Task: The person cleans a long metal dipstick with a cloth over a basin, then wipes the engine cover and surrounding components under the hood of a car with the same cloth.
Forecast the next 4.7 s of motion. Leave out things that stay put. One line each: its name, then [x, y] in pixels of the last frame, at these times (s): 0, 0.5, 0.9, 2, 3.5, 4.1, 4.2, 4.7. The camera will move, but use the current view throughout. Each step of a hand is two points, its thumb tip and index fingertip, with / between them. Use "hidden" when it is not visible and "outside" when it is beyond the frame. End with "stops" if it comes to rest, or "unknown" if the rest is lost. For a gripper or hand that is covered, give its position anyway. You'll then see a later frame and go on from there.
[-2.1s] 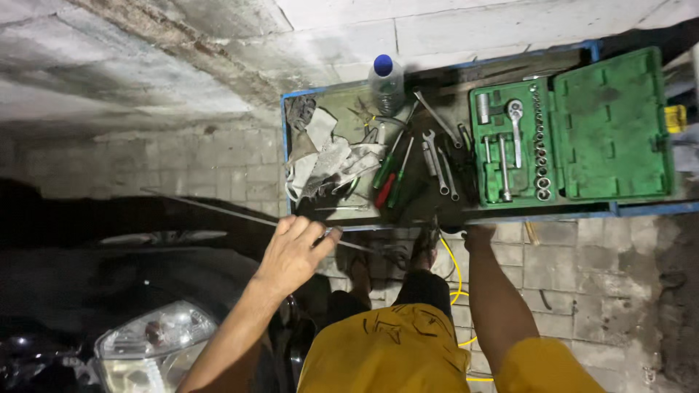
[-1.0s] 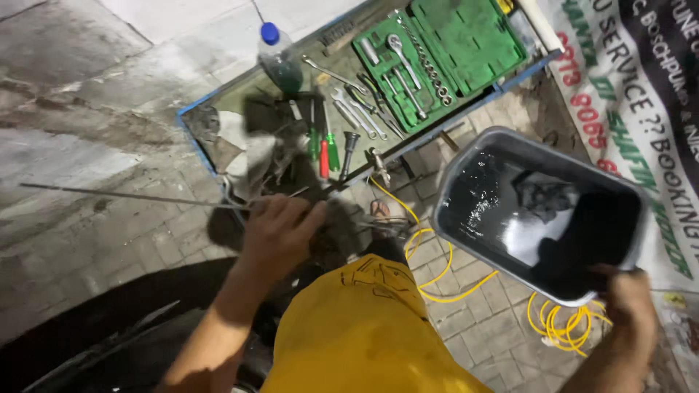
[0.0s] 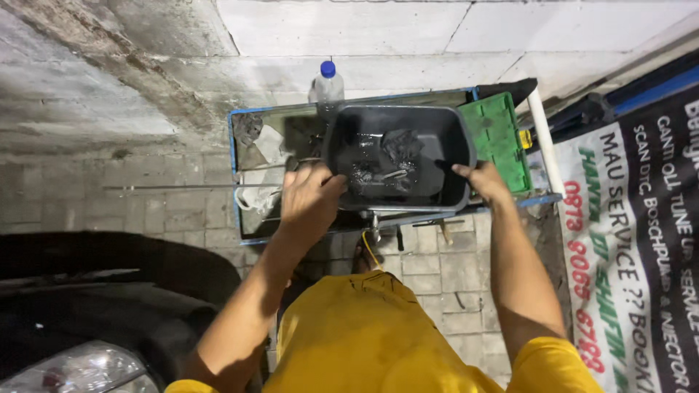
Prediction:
long metal dipstick: [257, 186] [281, 141] [321, 94] [326, 126] [363, 185] [299, 184] [315, 164] [398, 67]
dark oily cloth: [400, 145] [396, 144] [400, 139] [385, 151] [422, 115] [355, 144] [360, 151] [387, 158]
left hand: [343, 180]/[340, 184] [360, 172]/[354, 179] [386, 163]/[377, 157] [323, 218]/[334, 224] [288, 286]/[281, 299] [244, 297]/[257, 307] [261, 281]/[274, 290] [364, 167]/[382, 167]
right hand: [455, 165]/[466, 167] [404, 144]/[401, 135] [381, 172]/[379, 169] [377, 147]/[380, 144] [430, 92]/[433, 97] [352, 151]/[356, 133] [341, 169]/[343, 139] [376, 155]/[386, 144]

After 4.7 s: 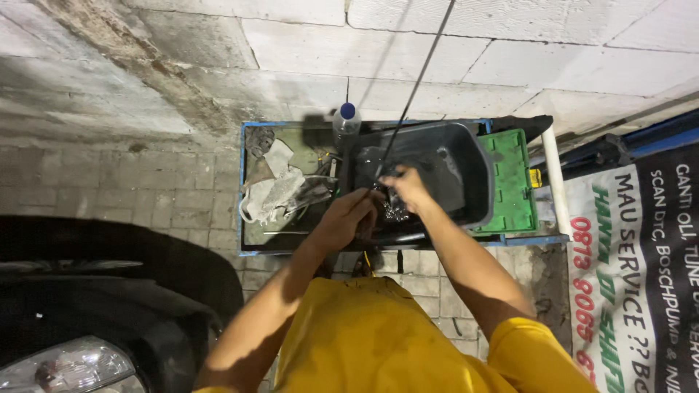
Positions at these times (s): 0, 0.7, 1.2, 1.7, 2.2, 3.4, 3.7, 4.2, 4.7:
long metal dipstick: [410, 104] [387, 89] [388, 64] [380, 52] [347, 51] outside outside [407, 0] [425, 17]
dark oily cloth: [393, 183] [439, 165] [418, 147] [419, 166] [401, 175] [428, 145] [461, 136] [425, 146] [438, 153]
left hand: [367, 197]/[385, 199] [401, 132]/[417, 130] [414, 113]/[433, 104] [409, 120]/[427, 115] [396, 125]/[409, 119] [392, 80]/[410, 84] [400, 74]/[423, 73] [411, 83]/[436, 75] [421, 92]/[441, 93]
right hand: [383, 179]/[394, 168] [433, 156]/[426, 165] [398, 145]/[404, 134] [406, 159]/[419, 145] [414, 155]/[422, 144] [407, 132]/[423, 116] [449, 124]/[471, 110] [410, 138]/[419, 127] [477, 113]/[443, 128]

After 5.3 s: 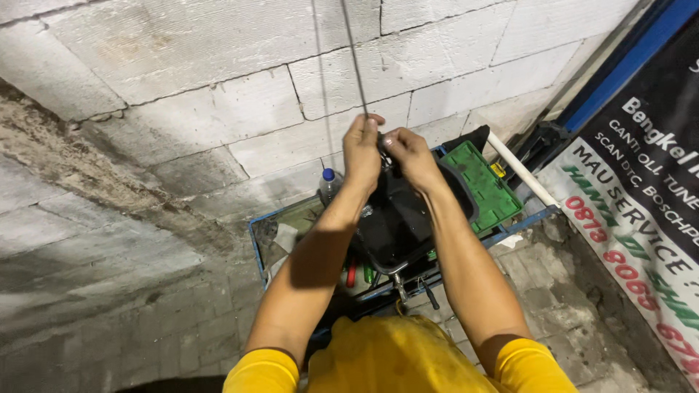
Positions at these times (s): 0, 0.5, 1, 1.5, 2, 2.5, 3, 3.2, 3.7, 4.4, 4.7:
long metal dipstick: [359, 83] [368, 73] [364, 70] [351, 64] [349, 63] [360, 66] [292, 61] [274, 61] [263, 75] [241, 78] [234, 76]
dark oily cloth: [387, 146] [403, 141] [416, 140] [397, 147] [395, 148] [399, 143] [421, 133] [389, 140] [376, 148] [376, 138] [351, 154]
left hand: [371, 117]/[383, 118] [382, 110]/[393, 108] [378, 107]/[386, 105] [374, 114]/[382, 111] [369, 108]/[380, 103] [375, 107]/[386, 101] [326, 91]/[341, 85] [320, 95]/[335, 89] [299, 105]/[316, 96] [290, 113]/[313, 104] [285, 117]/[310, 112]
right hand: [383, 139]/[382, 142] [391, 145]/[393, 131] [407, 141]/[407, 128] [393, 152]/[395, 140] [391, 153]/[398, 145] [390, 147]/[399, 137] [435, 121]/[432, 124] [393, 131]/[391, 129] [354, 147]/[363, 130] [349, 133]/[361, 127] [338, 163]/[332, 157]

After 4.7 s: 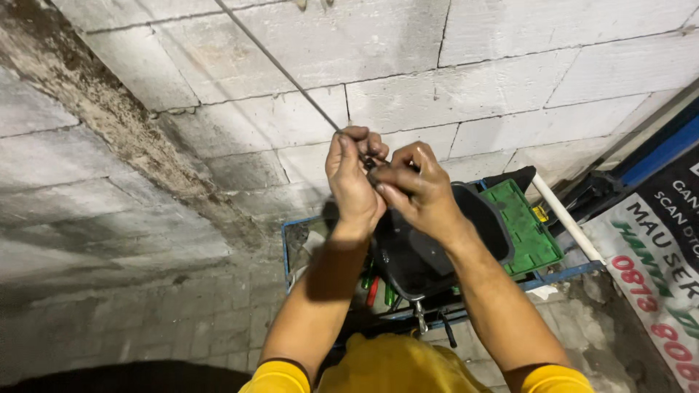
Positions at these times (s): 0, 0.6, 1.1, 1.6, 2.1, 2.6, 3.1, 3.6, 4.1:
long metal dipstick: [303, 93] [322, 96] [331, 96] [344, 94] [353, 101] [312, 103] [314, 99] [318, 95] [293, 97]
dark oily cloth: [395, 177] [416, 174] [410, 178] [413, 174] [407, 191] [424, 176] [412, 166] [404, 202] [413, 173]
left hand: [341, 134]/[363, 133] [356, 131]/[378, 126] [368, 132]/[385, 126] [385, 129]/[391, 120] [392, 132]/[396, 134] [356, 127]/[366, 131] [356, 126]/[363, 129] [373, 134]/[381, 134] [344, 130]/[357, 131]
right hand: [381, 183]/[376, 176] [409, 156]/[411, 151] [401, 168]/[403, 165] [392, 167]/[399, 156] [409, 156]/[404, 160] [406, 170]/[418, 165] [405, 168]/[398, 161] [395, 181]/[393, 173] [402, 184]/[392, 174]

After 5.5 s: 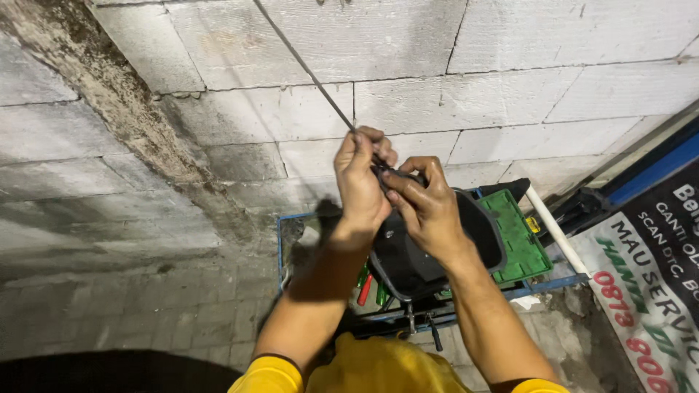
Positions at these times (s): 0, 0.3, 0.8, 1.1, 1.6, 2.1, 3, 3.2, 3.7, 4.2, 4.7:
long metal dipstick: [327, 95] [324, 98] [352, 93] [347, 94] [339, 95] [339, 99] [335, 94] [330, 100] [346, 99] [354, 98] [336, 95]
dark oily cloth: [407, 179] [430, 199] [413, 195] [411, 196] [410, 195] [413, 194] [405, 195] [402, 201] [400, 189] [404, 186] [399, 199]
left hand: [359, 130]/[379, 135] [357, 128]/[377, 133] [380, 131]/[401, 138] [375, 129]/[398, 135] [370, 130]/[396, 135] [371, 131]/[399, 131] [371, 132]/[398, 133] [355, 126]/[383, 120] [370, 128]/[398, 125] [373, 132]/[402, 128] [358, 125]/[389, 123]
right hand: [392, 191]/[383, 177] [432, 179]/[429, 177] [401, 188]/[403, 185] [399, 194]/[403, 193] [398, 194]/[404, 191] [395, 186]/[402, 186] [399, 195]/[391, 188] [396, 205]/[389, 197] [397, 194]/[391, 187] [396, 184]/[393, 174] [391, 202]/[387, 195]

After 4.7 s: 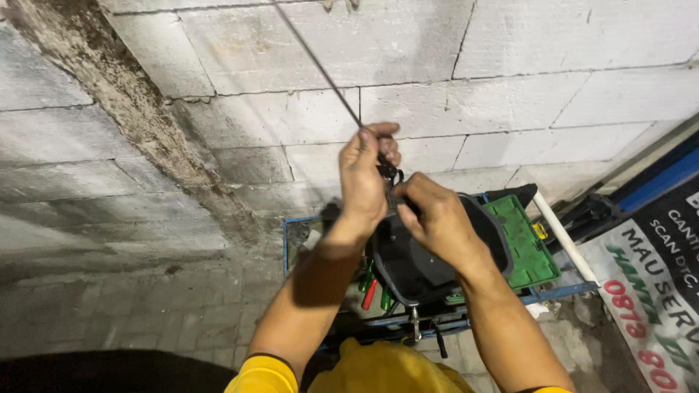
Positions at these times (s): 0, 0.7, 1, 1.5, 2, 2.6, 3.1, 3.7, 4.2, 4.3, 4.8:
long metal dipstick: [341, 98] [341, 105] [334, 97] [312, 102] [294, 119] [301, 103] [329, 106] [293, 128] [288, 159] [287, 162] [256, 168]
dark oily cloth: [404, 201] [452, 183] [442, 192] [413, 201] [419, 191] [423, 177] [402, 179] [454, 196] [405, 217] [412, 210] [390, 227]
left hand: [363, 128]/[394, 126] [359, 129]/[387, 121] [361, 127]/[376, 106] [344, 131]/[359, 124] [348, 137]/[366, 141] [347, 134]/[365, 144] [356, 139]/[376, 151] [331, 147]/[355, 161] [321, 167]/[343, 177] [315, 168]/[338, 179] [296, 187]/[321, 199]
right hand: [396, 204]/[391, 197] [460, 175]/[459, 156] [440, 187]/[443, 168] [394, 201]/[400, 190] [419, 165]/[413, 172] [411, 172]/[404, 162] [395, 174]/[393, 179] [461, 178]/[458, 171] [408, 190]/[401, 188] [414, 180]/[408, 170] [376, 227]/[381, 218]

